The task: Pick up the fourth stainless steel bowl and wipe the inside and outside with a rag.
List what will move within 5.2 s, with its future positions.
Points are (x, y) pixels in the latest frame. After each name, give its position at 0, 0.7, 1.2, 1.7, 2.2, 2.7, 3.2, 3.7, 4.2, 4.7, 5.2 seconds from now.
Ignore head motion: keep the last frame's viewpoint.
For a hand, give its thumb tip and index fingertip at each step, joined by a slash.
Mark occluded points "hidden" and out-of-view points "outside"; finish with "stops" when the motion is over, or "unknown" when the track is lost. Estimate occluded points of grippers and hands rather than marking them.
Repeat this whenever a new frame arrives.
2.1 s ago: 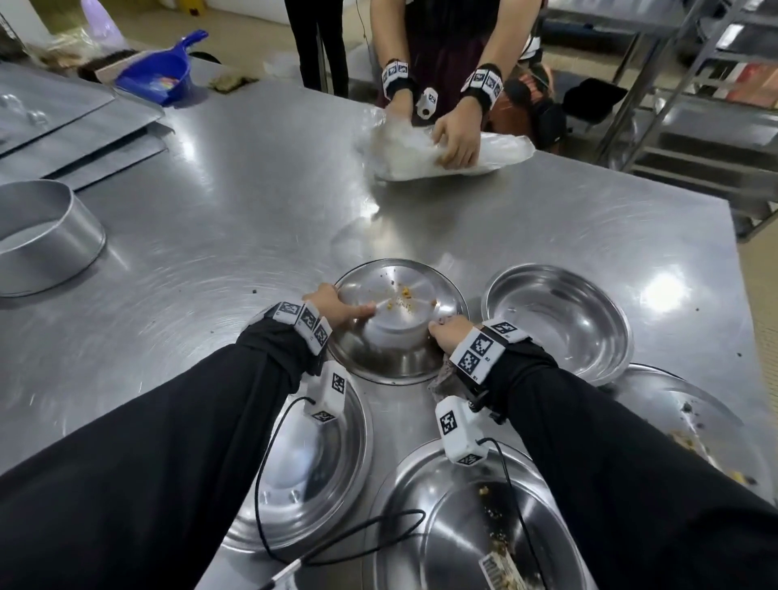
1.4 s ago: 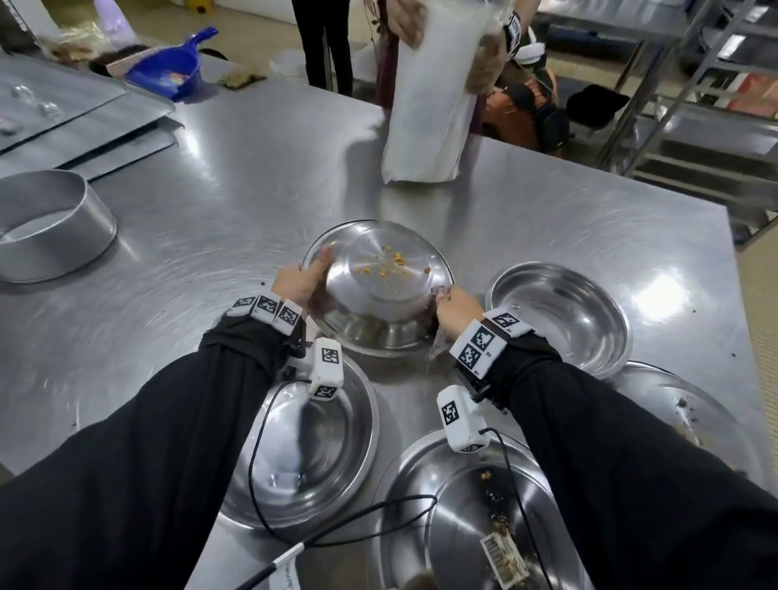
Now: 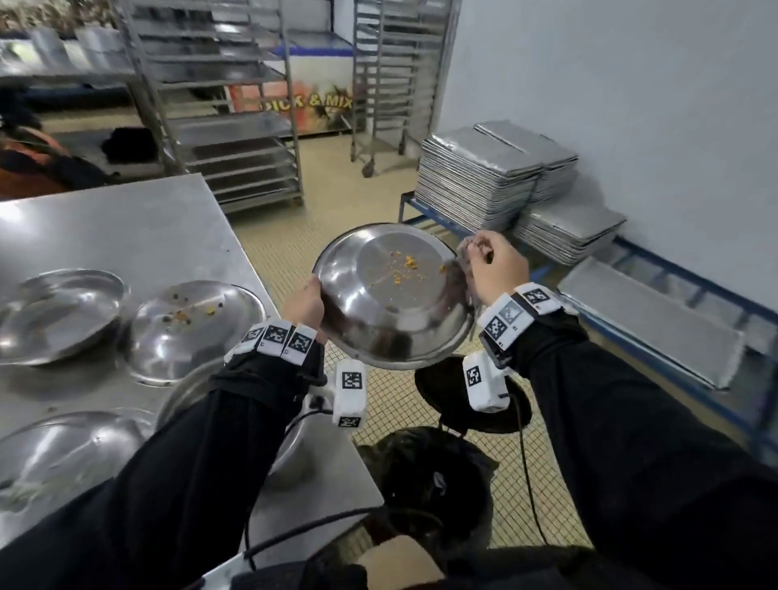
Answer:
round stainless steel bowl: (394, 294) (420, 301) (426, 300) (436, 303) (455, 319) (450, 303) (442, 308) (445, 314) (447, 339) (449, 331) (452, 331)
small grayish-purple rag: (468, 258) (479, 323) (450, 262) (483, 321) (465, 305) (472, 312) (489, 310) (485, 282) (476, 294) (475, 307) (505, 299)
left hand: (326, 282)/(329, 293) (370, 286)/(381, 298) (385, 284)/(400, 292) (393, 283)/(408, 294) (414, 292)/(429, 300) (401, 280)/(419, 290) (388, 284)/(403, 293) (401, 283)/(419, 294) (422, 297)/(423, 311) (414, 291)/(415, 310) (414, 289)/(412, 310)
right hand: (480, 245)/(481, 239) (483, 318)/(472, 303) (447, 274)/(435, 257) (496, 296)/(494, 305) (469, 307)/(469, 281) (465, 327)/(472, 294) (487, 313)/(492, 287) (487, 281)/(491, 261) (468, 305)/(468, 294) (475, 317)/(476, 292) (504, 306)/(506, 293)

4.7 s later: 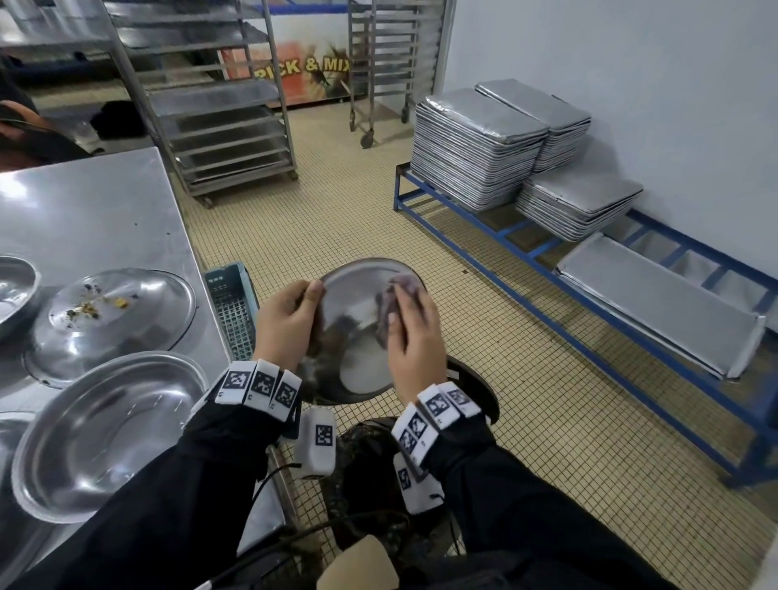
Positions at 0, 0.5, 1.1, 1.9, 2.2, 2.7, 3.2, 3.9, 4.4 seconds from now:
round stainless steel bowl: (362, 330) (370, 328) (366, 366) (379, 337) (378, 340) (379, 340) (374, 362) (375, 353) (384, 345)
small grayish-purple rag: (394, 302) (440, 290) (405, 308) (394, 301) (433, 310) (419, 282) (434, 299) (392, 328) (441, 310)
left hand: (317, 283)/(323, 305) (318, 281)/(323, 304) (347, 321)/(345, 303) (353, 286)/(358, 313) (339, 281)/(347, 311) (345, 281)/(348, 315) (323, 304)/(328, 324) (347, 297)/(341, 330) (343, 284)/(340, 319)
right hand: (393, 314)/(398, 283) (435, 299)/(444, 282) (399, 311)/(400, 310) (387, 312)/(389, 291) (434, 316)/(444, 293) (421, 296)/(433, 269) (434, 304)/(438, 316) (392, 336)/(403, 312) (447, 313)/(445, 303)

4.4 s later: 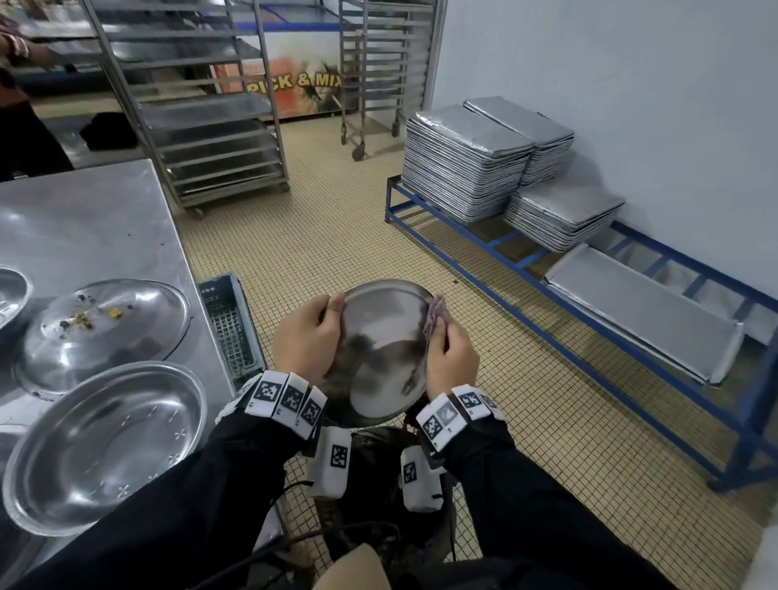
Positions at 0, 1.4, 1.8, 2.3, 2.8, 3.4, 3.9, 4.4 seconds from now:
round stainless steel bowl: (379, 353) (380, 356) (379, 336) (377, 324) (372, 333) (370, 371) (370, 355) (370, 337)
small grayish-purple rag: (434, 317) (416, 293) (416, 279) (380, 288) (438, 323) (395, 306) (393, 305) (420, 308)
left hand: (339, 293)/(337, 327) (361, 296)/(360, 311) (360, 275)/(360, 304) (340, 270)/(339, 306) (316, 277)/(321, 317) (353, 311)/(355, 317) (341, 296)/(342, 325) (323, 278)/(323, 316)
right hand: (440, 321)/(438, 311) (424, 294)/(426, 292) (420, 286)/(429, 272) (379, 306)/(385, 269) (452, 303)/(441, 293) (398, 310)/(404, 315) (385, 328)/(388, 294) (414, 326)/(425, 292)

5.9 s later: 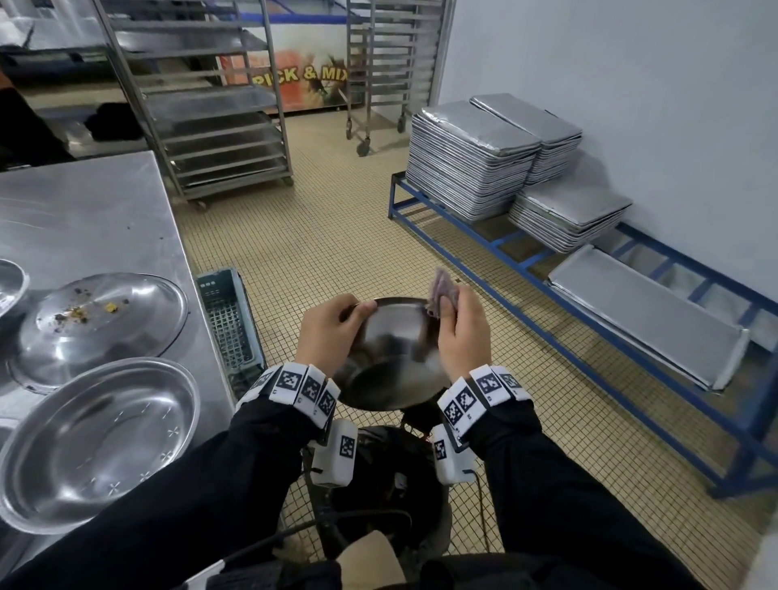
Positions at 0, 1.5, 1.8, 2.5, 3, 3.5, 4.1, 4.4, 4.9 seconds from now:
round stainless steel bowl: (389, 354) (372, 292) (394, 311) (396, 302) (369, 269) (377, 278) (368, 268) (367, 288) (354, 254)
small grayish-purple rag: (441, 292) (431, 293) (382, 283) (403, 299) (364, 335) (388, 319) (445, 292) (460, 296) (404, 350)
left hand: (371, 301)/(362, 321) (323, 301)/(314, 286) (337, 302)/(344, 300) (344, 286)/(352, 291) (322, 278)/(322, 266) (323, 282)/(326, 269) (307, 273)/(319, 265) (303, 291)/(317, 295) (326, 309)/(326, 300)
right hand: (449, 300)/(449, 297) (423, 304)/(427, 306) (386, 308)/(385, 290) (406, 311)/(404, 284) (365, 349)/(362, 344) (372, 346)/(374, 316) (409, 313)/(426, 279) (442, 289)/(451, 298) (429, 298)/(426, 307)

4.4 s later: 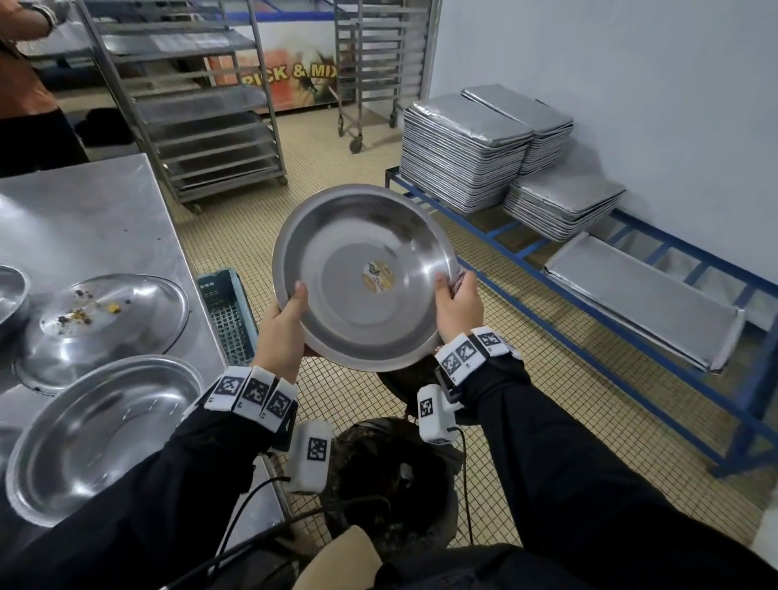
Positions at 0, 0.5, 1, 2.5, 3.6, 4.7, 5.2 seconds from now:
round stainless steel bowl: (366, 277) (351, 244) (337, 242) (365, 249) (334, 247) (347, 232) (357, 250)
small grayish-purple rag: (457, 282) (404, 337) (358, 297) (455, 294) (351, 311) (443, 281) (349, 297)
left hand: (303, 282)/(317, 285) (327, 298)/(325, 289) (298, 272)/(296, 254) (344, 307)/(316, 265) (281, 252)/(288, 241) (319, 285)/(311, 263) (299, 255)/(304, 247)
right hand: (440, 276)/(448, 284) (428, 284)/(424, 294) (346, 317)/(347, 286) (444, 282)/(447, 288) (328, 324)/(323, 301) (434, 269)/(431, 272) (326, 323)/(319, 289)

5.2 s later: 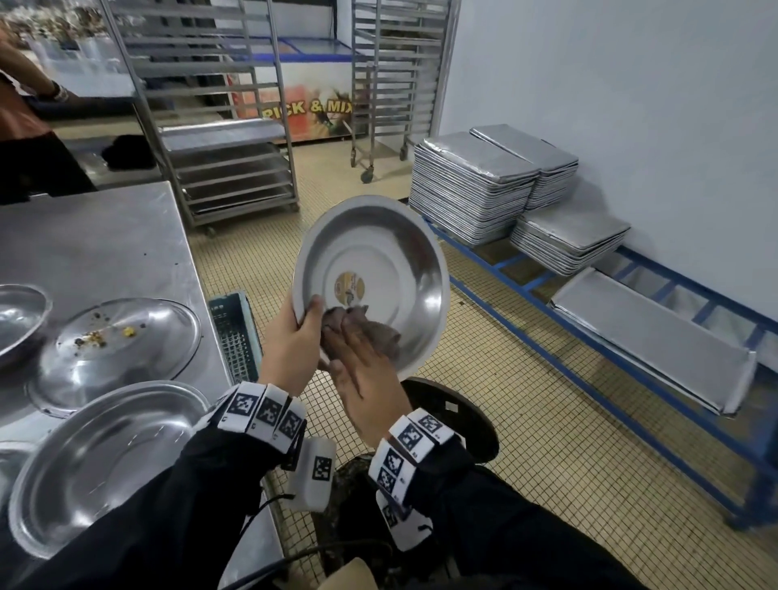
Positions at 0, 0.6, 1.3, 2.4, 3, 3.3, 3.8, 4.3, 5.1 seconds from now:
round stainless steel bowl: (371, 287) (369, 282) (378, 280) (355, 301) (353, 389) (361, 371) (374, 359) (362, 344) (361, 322)
small grayish-purple rag: (361, 332) (423, 314) (462, 320) (365, 355) (421, 320) (438, 323) (453, 315) (450, 322) (451, 303)
left hand: (315, 290)/(320, 284) (318, 287)/(325, 286) (341, 328)/(327, 302) (300, 299)/(305, 293) (292, 355)/(295, 348) (294, 349)/(297, 336) (304, 320)/(326, 338) (292, 331)/(298, 328) (291, 311)/(312, 313)
right hand: (337, 358)/(332, 323) (399, 328)/(401, 300) (444, 312)/(453, 315) (353, 365)/(348, 343) (412, 323)/(413, 299) (427, 319)/(428, 304) (444, 305)/(440, 311) (443, 309)/(440, 306) (446, 291)/(440, 289)

